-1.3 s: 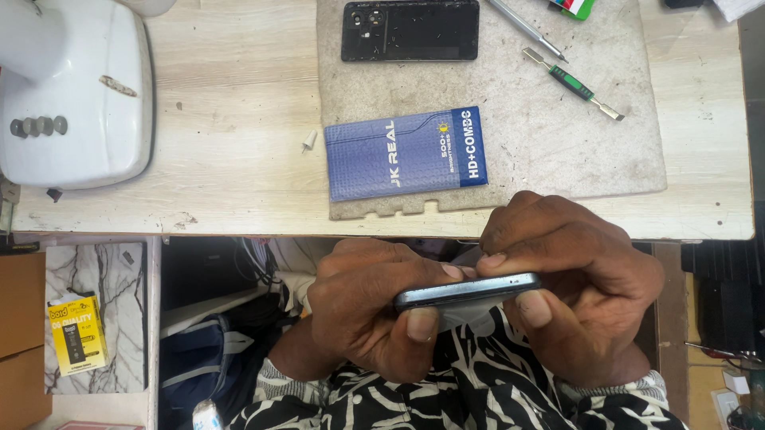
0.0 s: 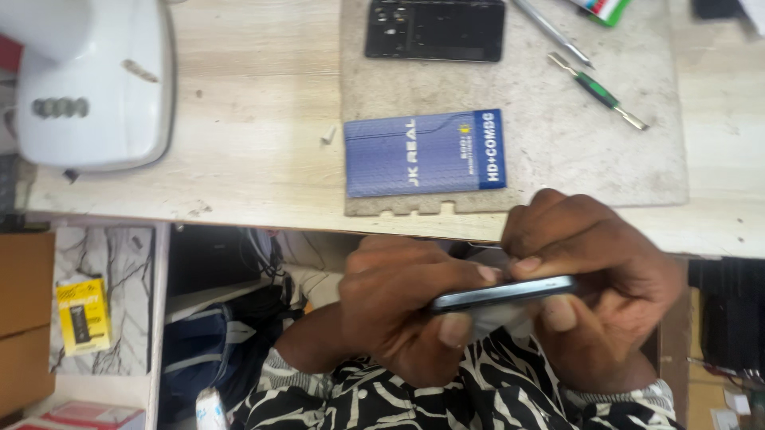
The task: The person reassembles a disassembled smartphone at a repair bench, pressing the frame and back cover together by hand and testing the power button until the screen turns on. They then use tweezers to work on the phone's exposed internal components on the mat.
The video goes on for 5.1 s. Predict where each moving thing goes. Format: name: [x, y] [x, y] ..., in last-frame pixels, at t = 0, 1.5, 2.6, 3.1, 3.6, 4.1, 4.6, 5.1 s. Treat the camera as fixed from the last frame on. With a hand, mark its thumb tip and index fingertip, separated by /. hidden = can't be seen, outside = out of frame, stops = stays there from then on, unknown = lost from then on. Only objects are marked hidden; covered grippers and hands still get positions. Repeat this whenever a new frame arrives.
smartphone with exposed internals: [502, 295] [546, 228] [574, 154] [582, 156] [635, 166] [630, 180] [579, 160] [443, 56]
left hand: [459, 308]/[482, 271] [512, 275]/[516, 204] [476, 305]/[506, 205] [488, 304]/[504, 217] [483, 283]/[509, 231] [483, 282]/[502, 233] [461, 230]/[458, 172] [413, 71]/[428, 46]
right hand: [550, 289]/[534, 265] [634, 164]/[598, 205] [651, 84]/[619, 117] [665, 90]/[629, 121] [706, 95]/[661, 118] [702, 115]/[656, 128] [739, 117]/[687, 114] [489, 105]/outside

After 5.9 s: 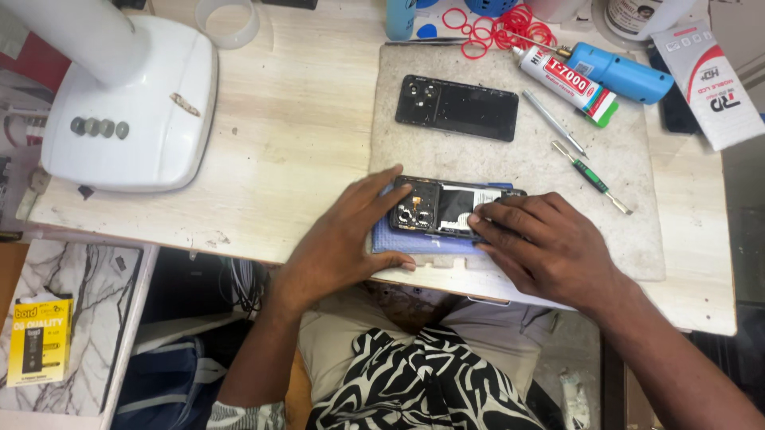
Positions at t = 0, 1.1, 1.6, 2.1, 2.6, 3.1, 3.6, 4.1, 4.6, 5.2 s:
smartphone with exposed internals: [455, 209] [461, 204] [463, 191] [460, 191] [457, 191] [454, 190] [457, 191] stops
slim silver pointed tool: [555, 122] [551, 107] [542, 43] [527, 46] [488, 102] [476, 112] stops
left hand: [414, 268]/[411, 184] [422, 231]/[422, 155] [427, 212]/[426, 135] [422, 210]/[422, 147] [424, 205]/[419, 161] [422, 203]/[418, 158] [425, 200]/[429, 151] [426, 203]/[425, 148] stops
right hand: [489, 247]/[473, 219] [556, 123]/[562, 110] [533, 44]/[533, 44] [520, 47]/[520, 49] [480, 120]/[480, 94] [469, 130]/[472, 102] [471, 129]/[474, 100] [472, 113]/[477, 90] [470, 113]/[472, 94] [471, 118]/[479, 93]

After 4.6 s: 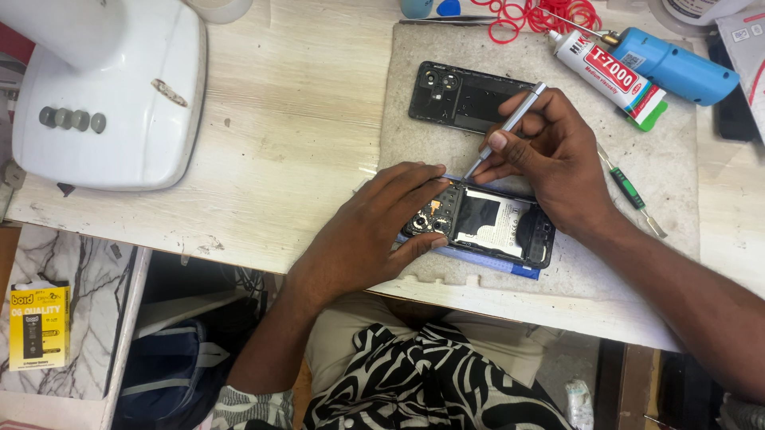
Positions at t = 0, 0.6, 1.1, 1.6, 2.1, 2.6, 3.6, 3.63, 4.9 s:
slim silver pointed tool: [506, 130] [511, 135] [513, 139] [497, 161] [492, 169] [542, 157] [560, 140] [556, 141] [492, 165]
left hand: [443, 247]/[445, 183] [442, 250]/[443, 189] [442, 250]/[443, 187] [428, 234]/[433, 184] [458, 105]/[460, 95] [456, 80]/[461, 69] [457, 124]/[442, 121] [453, 135]/[441, 128] [415, 147]/[412, 143]
right hand: [500, 137]/[503, 113] [501, 146]/[512, 116] [501, 155]/[516, 121] [474, 185]/[502, 129] [474, 184]/[496, 138] [526, 154]/[574, 117] [544, 138]/[596, 84] [542, 142]/[592, 86] [484, 172]/[503, 120]

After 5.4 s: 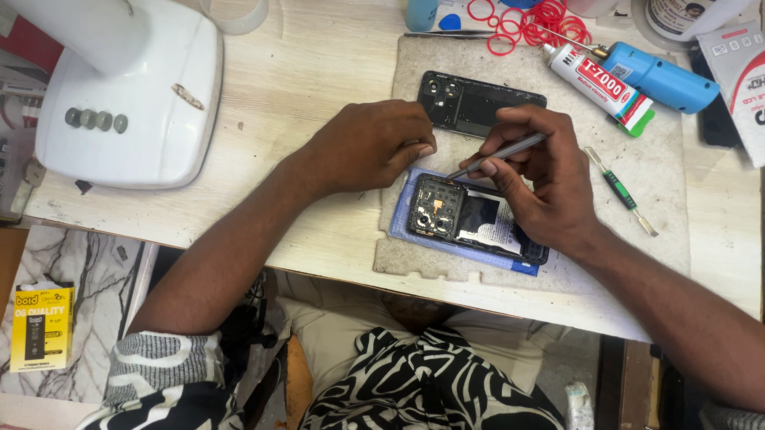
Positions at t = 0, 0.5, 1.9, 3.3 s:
slim silver pointed tool: [496, 158] [496, 151] [495, 158] [510, 150]
left hand: [426, 152]/[422, 148] [429, 158]/[424, 154] [434, 191]/[441, 175] [443, 188]/[444, 181]
right hand: [489, 166]/[505, 115] [491, 161]/[508, 112] [490, 168]/[504, 121] [505, 157]/[522, 111]

